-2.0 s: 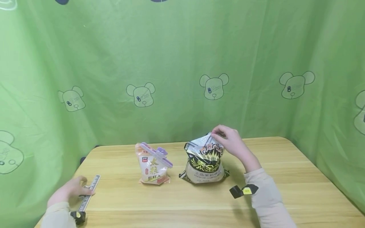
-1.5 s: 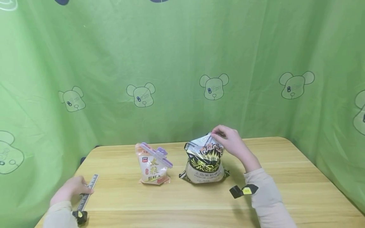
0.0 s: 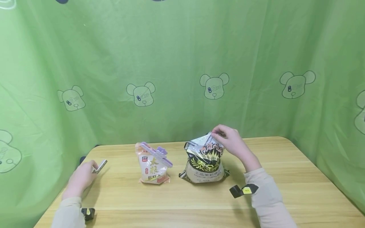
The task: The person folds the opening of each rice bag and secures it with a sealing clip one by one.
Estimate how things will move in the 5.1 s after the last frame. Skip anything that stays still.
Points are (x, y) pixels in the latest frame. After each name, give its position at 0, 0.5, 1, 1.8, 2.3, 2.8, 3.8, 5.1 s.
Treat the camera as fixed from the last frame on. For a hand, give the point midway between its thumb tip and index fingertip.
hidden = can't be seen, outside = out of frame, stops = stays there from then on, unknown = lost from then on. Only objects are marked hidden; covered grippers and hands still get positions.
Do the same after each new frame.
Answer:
gray sealing clip: (95, 173) (97, 163) (100, 156) (105, 147) (110, 146) (123, 146) (145, 147) (170, 140)
left hand: (107, 170) (109, 161) (110, 154) (114, 148) (120, 146) (133, 147) (154, 148) (177, 136)

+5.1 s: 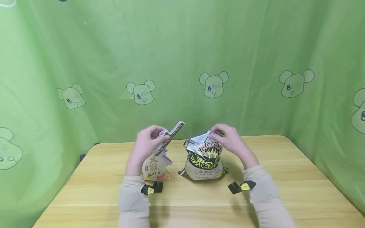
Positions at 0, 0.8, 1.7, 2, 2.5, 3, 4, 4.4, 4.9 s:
gray sealing clip: (169, 137) (177, 138) (182, 136) (183, 138) (185, 141) (188, 142) (191, 141) stops
left hand: (176, 134) (183, 134) (188, 136) (189, 139) (190, 141) (193, 142) (197, 142) stops
right hand: (218, 134) (218, 134) (218, 134) (218, 134) (218, 134) (217, 134) (217, 133) (220, 132) (227, 132)

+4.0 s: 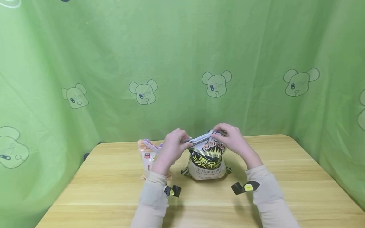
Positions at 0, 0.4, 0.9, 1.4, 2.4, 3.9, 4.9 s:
gray sealing clip: (194, 141) (194, 141) (196, 140) (198, 140) (204, 138) (206, 137) (207, 136)
left hand: (199, 142) (199, 142) (202, 142) (203, 141) (210, 140) (206, 137) (208, 136)
right hand: (220, 133) (223, 132) (230, 132) (230, 132) (229, 132) (233, 133) (233, 133)

